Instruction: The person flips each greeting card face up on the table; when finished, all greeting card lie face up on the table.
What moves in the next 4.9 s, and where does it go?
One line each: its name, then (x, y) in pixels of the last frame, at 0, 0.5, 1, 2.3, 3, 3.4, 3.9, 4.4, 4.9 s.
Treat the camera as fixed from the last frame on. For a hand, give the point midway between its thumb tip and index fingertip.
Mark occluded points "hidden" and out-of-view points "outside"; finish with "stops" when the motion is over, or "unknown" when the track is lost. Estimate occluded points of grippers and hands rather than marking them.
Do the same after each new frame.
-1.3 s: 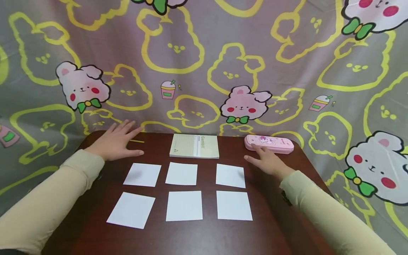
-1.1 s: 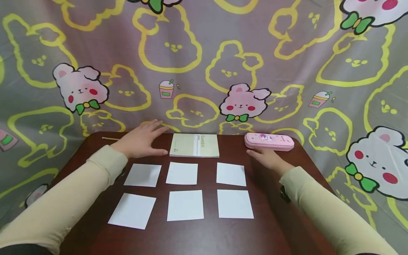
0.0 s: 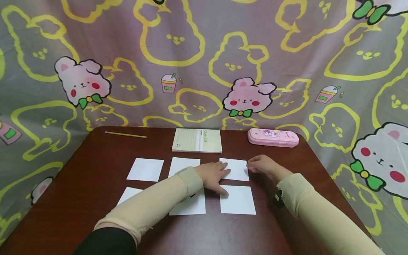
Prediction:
greeting card with red calligraphy: (234, 170) (234, 169) (234, 169) (237, 153) (232, 151) (228, 169) (227, 158) (230, 148) (230, 158)
left hand: (229, 182) (229, 181) (229, 181) (221, 154) (217, 151) (221, 153) (220, 144) (214, 144) (217, 154)
right hand: (247, 165) (249, 162) (246, 163) (250, 149) (246, 156) (240, 162) (236, 159) (241, 157) (244, 159)

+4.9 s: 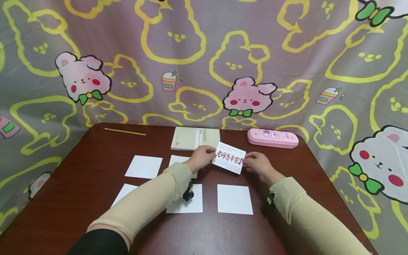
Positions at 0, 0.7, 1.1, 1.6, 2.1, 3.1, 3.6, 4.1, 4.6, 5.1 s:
greeting card with pink carnations: (234, 199) (234, 199) (234, 199) (234, 199) (234, 199) (233, 200) (235, 198) (238, 179) (236, 172) (234, 170)
left hand: (215, 153) (218, 162) (220, 163) (232, 184) (226, 211) (226, 213) (228, 209) (226, 182) (219, 171) (220, 169)
right hand: (243, 159) (243, 165) (244, 165) (251, 175) (252, 190) (251, 190) (246, 189) (254, 173) (251, 174) (247, 175)

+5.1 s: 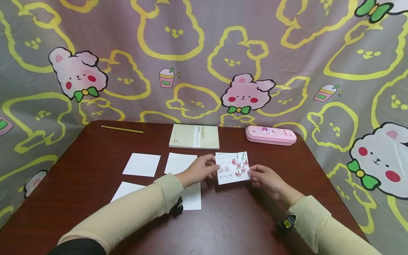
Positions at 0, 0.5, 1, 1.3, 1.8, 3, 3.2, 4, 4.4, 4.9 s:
greeting card with pink carnations: (233, 168) (224, 196) (223, 165) (227, 167) (230, 181) (233, 189) (232, 189) (226, 189) stops
left hand: (218, 167) (225, 174) (212, 152) (212, 162) (219, 178) (224, 185) (223, 184) (218, 181) (194, 158) (178, 167)
right hand: (246, 173) (233, 181) (234, 183) (240, 177) (245, 182) (249, 189) (249, 189) (248, 183) (230, 166) (205, 160)

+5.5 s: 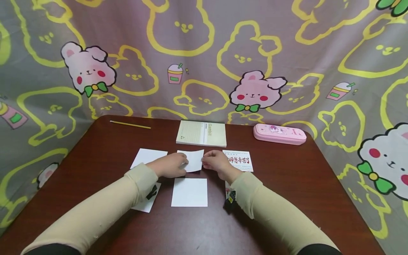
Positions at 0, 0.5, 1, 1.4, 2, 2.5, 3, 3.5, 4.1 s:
greeting card with red calligraphy: (191, 161) (194, 154) (198, 152) (199, 158) (198, 139) (199, 142) (199, 154) (199, 158) (199, 161)
left hand: (186, 168) (185, 160) (186, 148) (192, 148) (186, 129) (183, 133) (184, 149) (186, 157) (189, 162)
right hand: (202, 159) (209, 151) (211, 154) (209, 154) (204, 156) (213, 150) (214, 154) (212, 157) (212, 157)

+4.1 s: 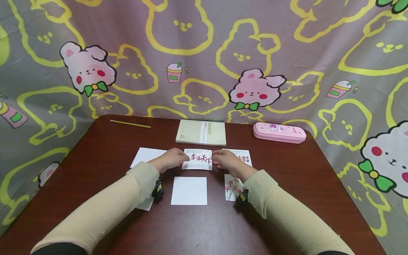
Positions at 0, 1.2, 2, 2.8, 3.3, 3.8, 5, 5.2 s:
greeting card with red calligraphy: (189, 191) (193, 190) (195, 189) (200, 174) (198, 162) (197, 164) (193, 191) (194, 177)
left hand: (188, 161) (190, 200) (193, 199) (190, 183) (184, 167) (183, 163) (195, 174) (189, 161)
right hand: (211, 156) (210, 181) (207, 181) (216, 165) (217, 161) (214, 167) (200, 176) (205, 174)

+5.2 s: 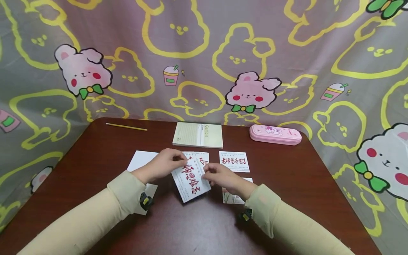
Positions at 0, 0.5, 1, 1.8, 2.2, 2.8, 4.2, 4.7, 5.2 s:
greeting card with red calligraphy: (191, 179) (189, 163) (192, 176) (195, 186) (196, 187) (186, 187) stops
white greeting card: (142, 160) (142, 160) (142, 160) (142, 160) (142, 160) (142, 160) (148, 160) (148, 159) (153, 159)
left hand: (186, 163) (176, 154) (175, 174) (180, 187) (179, 185) (167, 164) (148, 169) (149, 169) (153, 169)
right hand: (202, 177) (207, 170) (209, 176) (211, 187) (213, 186) (208, 177) (159, 158) stops

